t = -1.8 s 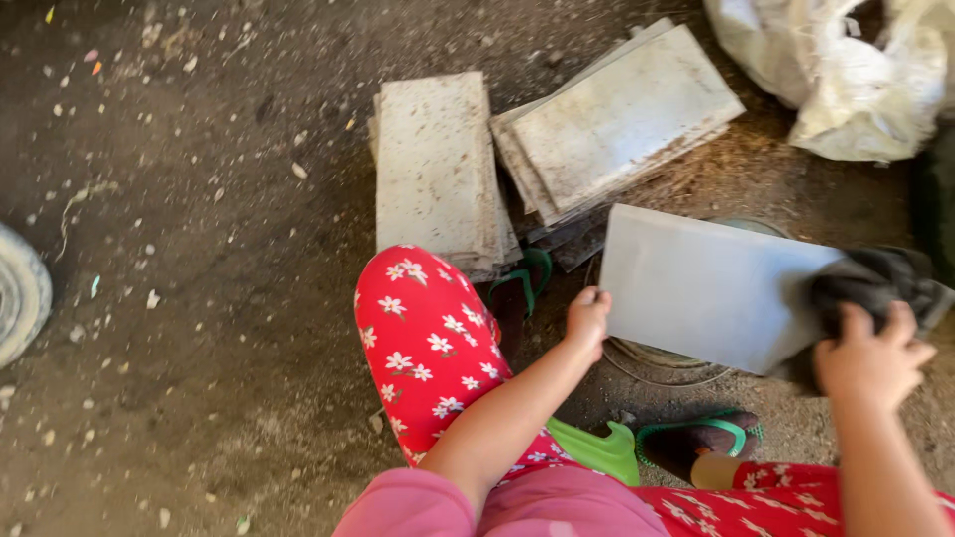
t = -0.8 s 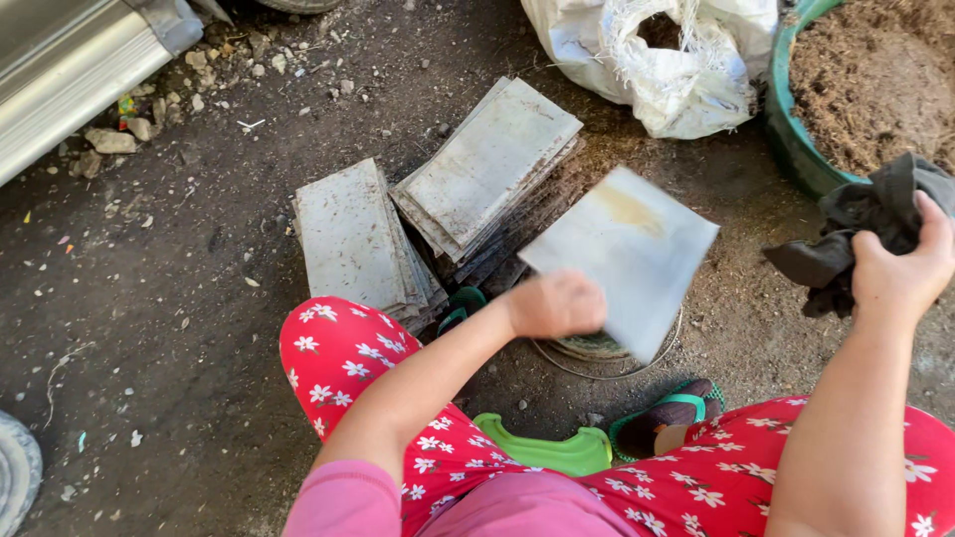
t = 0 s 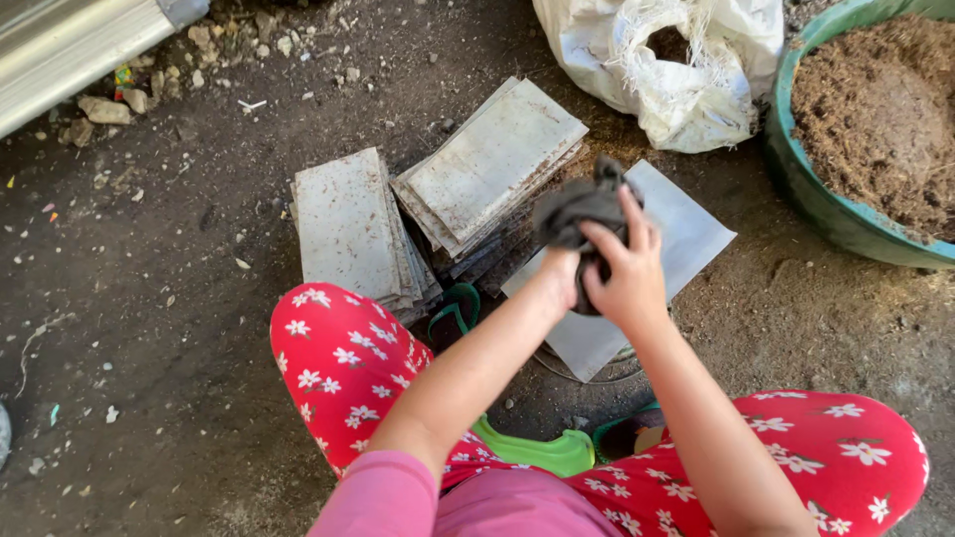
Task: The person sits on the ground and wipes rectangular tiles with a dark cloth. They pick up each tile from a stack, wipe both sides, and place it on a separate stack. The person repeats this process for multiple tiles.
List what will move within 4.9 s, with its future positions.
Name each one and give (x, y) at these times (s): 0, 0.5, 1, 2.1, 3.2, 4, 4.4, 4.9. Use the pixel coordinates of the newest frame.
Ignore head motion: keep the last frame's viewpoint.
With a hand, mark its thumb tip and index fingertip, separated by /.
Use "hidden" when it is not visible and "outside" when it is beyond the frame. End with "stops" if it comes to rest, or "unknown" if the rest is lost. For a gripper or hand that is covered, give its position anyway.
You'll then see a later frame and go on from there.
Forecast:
dark cloth: (585, 224) (593, 255) (655, 250) (759, 292) (734, 250) (626, 236) (555, 274) (824, 276)
thin gray tile with a yellow-brown stain: (627, 268) (623, 274) (615, 297) (598, 291) (593, 293) (603, 300) (624, 308) (594, 296)
left hand: (588, 209)/(621, 213) (573, 341)/(555, 343) (541, 350)/(541, 342) (518, 319)/(508, 303) (595, 378)/(591, 380) (518, 311)/(518, 315) (508, 311)/(518, 308) (495, 300)/(502, 301)
right hand: (597, 266)/(587, 227) (603, 268)/(583, 237) (649, 284)/(644, 266) (757, 281)/(770, 255) (742, 251)/(757, 211) (628, 254)/(632, 208) (537, 297)/(532, 264) (780, 258)/(785, 230)

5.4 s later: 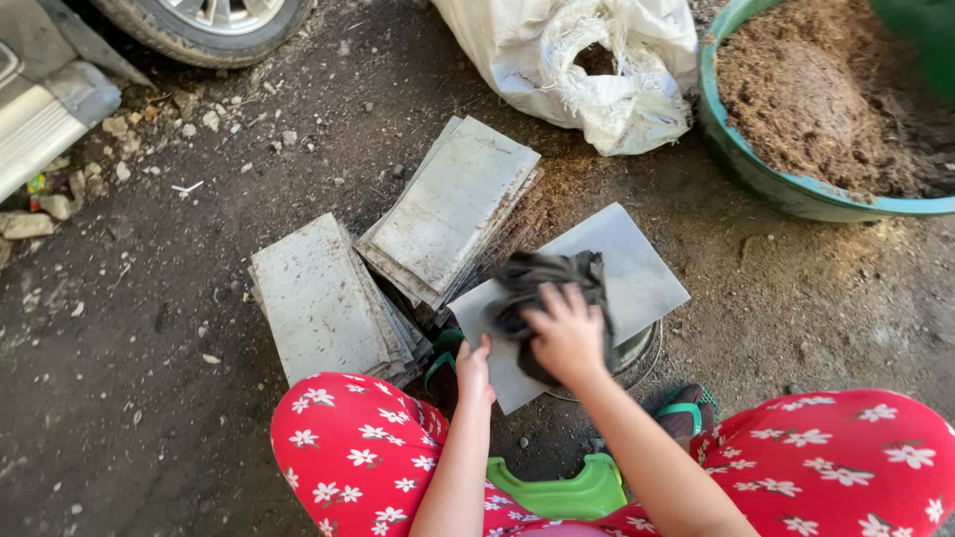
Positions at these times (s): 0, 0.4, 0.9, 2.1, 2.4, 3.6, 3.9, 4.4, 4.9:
dark cloth: (549, 301) (727, 230) (512, 279) (463, 196) (529, 259) (419, 163) (598, 216) (697, 233) (636, 279)
thin gray tile with a yellow-brown stain: (575, 303) (570, 296) (588, 298) (551, 282) (567, 284) (567, 276) (555, 292) (532, 266) (549, 249)
left hand: (491, 333)/(487, 323) (478, 315)/(472, 313) (508, 329)/(498, 313) (472, 314)/(465, 303) (486, 320)/(476, 305) (476, 319)/(471, 304) (478, 320)/(473, 308) (441, 310)/(443, 300) (465, 323)/(449, 314)
right hand: (545, 335)/(531, 310) (727, 228)/(724, 197) (528, 288)/(503, 275) (541, 197)/(500, 177) (566, 250)/(551, 241) (520, 149)/(486, 132) (631, 194)/(611, 186) (733, 215)/(736, 188) (643, 281)/(660, 268)

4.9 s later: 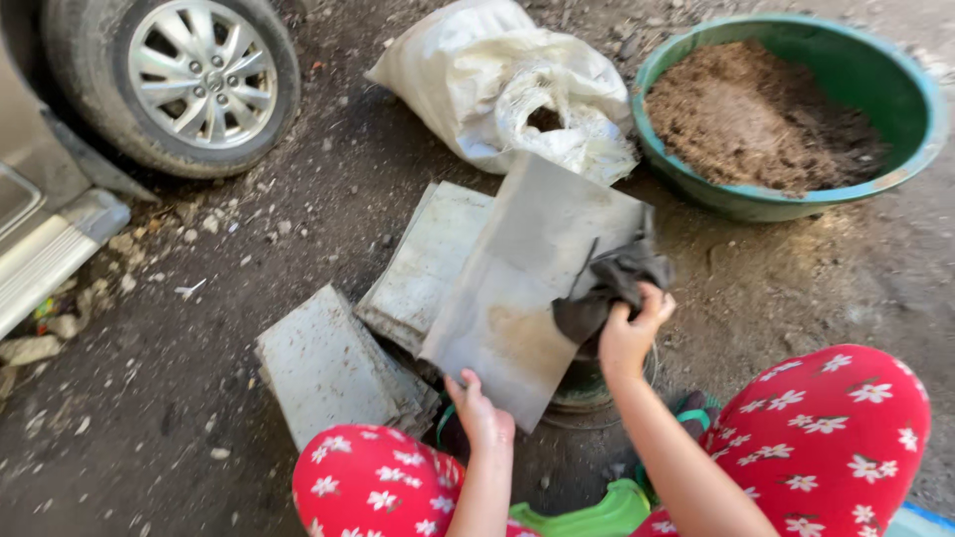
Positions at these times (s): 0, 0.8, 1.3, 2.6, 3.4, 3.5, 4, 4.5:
dark cloth: (612, 291) (599, 292) (599, 292) (599, 292) (590, 294) stops
thin gray tile with a yellow-brown stain: (534, 286) (477, 264) (935, 285) hidden hidden hidden hidden hidden
thin gray rectangular tile: (430, 257) (430, 257) (430, 257) (430, 257) (445, 252) (444, 251) (457, 250) (449, 239)
left hand: (468, 369)/(452, 363) (419, 361)/(406, 349) (495, 335)/(494, 316) (384, 299)/(378, 289) (436, 317)/(436, 324) (431, 319)/(431, 328) (469, 313)/(464, 320) (459, 286)/(460, 291)
right hand: (624, 298)/(636, 283) (576, 329)/(578, 294) outside/(954, 388) (669, 319)/(661, 274) (578, 327)/(576, 297) stops

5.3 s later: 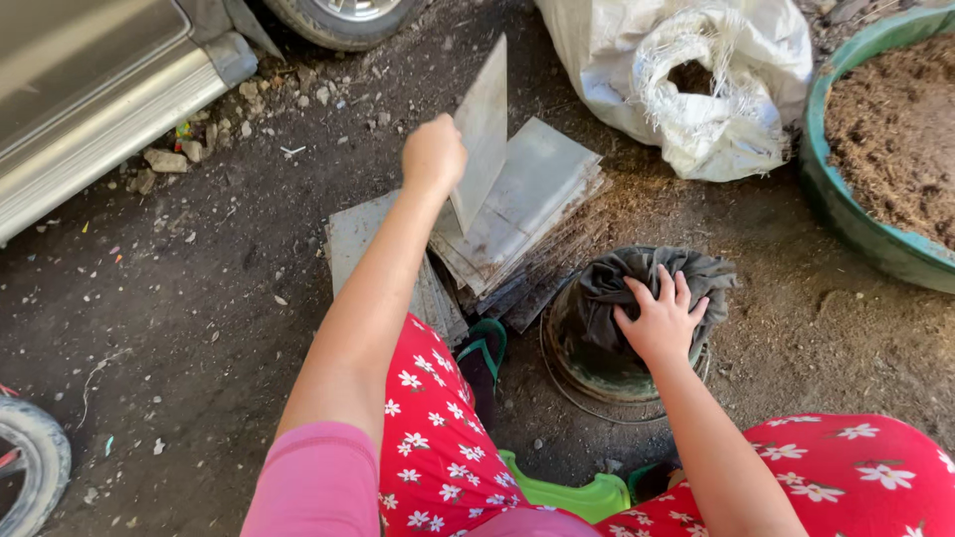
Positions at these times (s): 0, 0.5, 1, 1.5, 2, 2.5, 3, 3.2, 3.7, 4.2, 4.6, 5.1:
dark cloth: (651, 291) (653, 287) (620, 246) (690, 289) (655, 225) (892, 286) (733, 265) (818, 271) (880, 247) (793, 244) (571, 289) (935, 307)
thin gray rectangular tile: (479, 134) (479, 143) (605, 292) (634, 314) (631, 319) (633, 318) (644, 304) (632, 301) (609, 308) (633, 343) (640, 364) (622, 315)
left hand: (453, 130)/(448, 132) (397, 130)/(403, 140) (530, 311)/(543, 313) (545, 355)/(557, 356) (544, 331)/(541, 326) (539, 337)/(540, 334) (571, 368)/(564, 366) (550, 285)/(549, 300) (631, 193)/(647, 149) (575, 254)/(550, 255) (525, 326)/(526, 326) (523, 319)/(527, 326)
right hand: (615, 311)/(628, 279) (644, 289)/(649, 263) (642, 253)/(642, 205) (670, 313)/(674, 288) (652, 260)/(646, 240) (815, 257)/(824, 247) (753, 266)/(743, 238) (841, 265)/(841, 232) (885, 252)/(899, 214) (800, 252)/(799, 217) (542, 310)/(535, 298) (907, 302)/(914, 285)

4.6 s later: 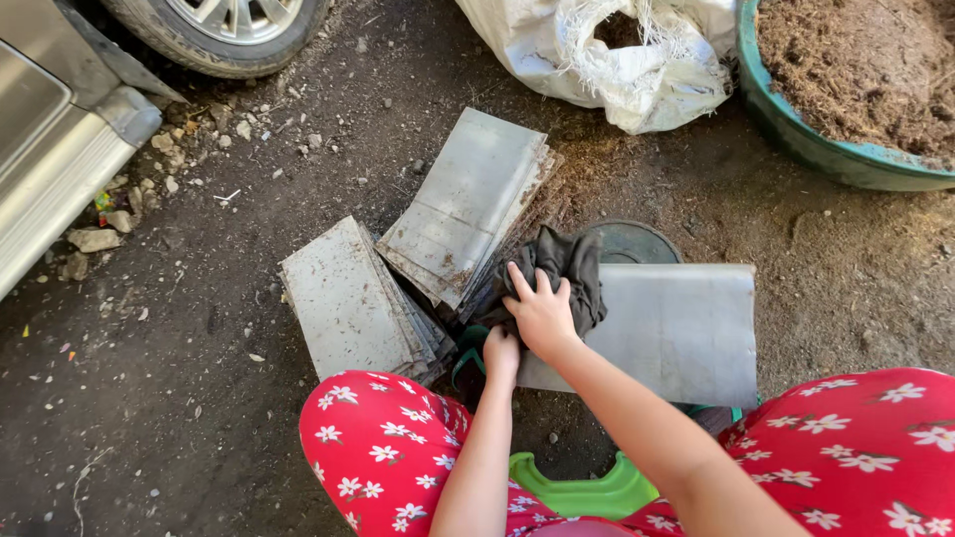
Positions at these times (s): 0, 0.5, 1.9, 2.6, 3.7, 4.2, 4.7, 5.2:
dark cloth: (549, 280) (909, 215) (573, 134) (546, 80) (699, 246) (696, 227) (659, 262) (790, 250)
thin gray rectangular tile: (634, 331) (605, 288) (598, 218) (582, 228) (558, 223) (599, 266) (538, 219) (617, 285)
left hand: (512, 322)/(513, 320) (509, 316)/(514, 321) (484, 214)/(481, 201) (478, 230)/(478, 218) (455, 228)/(459, 225) (515, 267)/(514, 268) (450, 232)/(454, 234) (562, 363)/(575, 356)
right hand: (526, 308)/(515, 296) (876, 215)/(880, 196) (591, 191)/(564, 156) (568, 108)/(538, 75) (710, 216)/(710, 191) (703, 228)/(694, 203) (686, 260)/(681, 230) (826, 233)/(838, 207)

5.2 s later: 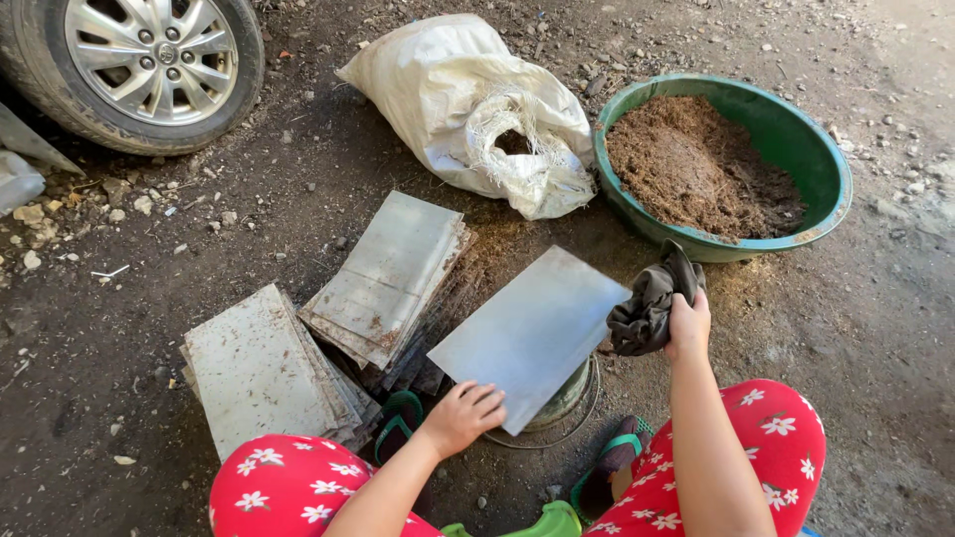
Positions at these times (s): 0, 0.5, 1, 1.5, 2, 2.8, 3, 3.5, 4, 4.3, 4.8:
dark cloth: (654, 303) (503, 310) (503, 284) (518, 329) (552, 260) (559, 266) (537, 310) (662, 285) (640, 282) (635, 270) (635, 255)
thin gray rectangular tile: (530, 337) (551, 328) (537, 332) (535, 351) (526, 360) (522, 367) (533, 367) (530, 347) (527, 342) (521, 358) (519, 333)
left hand: (486, 418)/(498, 409) (443, 324)/(459, 316) (441, 360)/(439, 360) (463, 397)/(468, 393) (447, 375)/(446, 374) (448, 382)/(448, 378) (448, 385)/(448, 380) (492, 417)/(491, 414) (497, 317)/(499, 311) (537, 288)/(531, 254) (442, 331)/(412, 331)
right hand: (674, 288)/(678, 269) (519, 320)/(513, 287) (507, 291)/(497, 264) (522, 352)/(507, 332) (552, 306)/(530, 283) (554, 305)/(532, 296) (527, 342)/(506, 335) (654, 286)/(639, 262) (656, 284)/(632, 255) (654, 274)/(631, 240) (639, 254)/(627, 223)

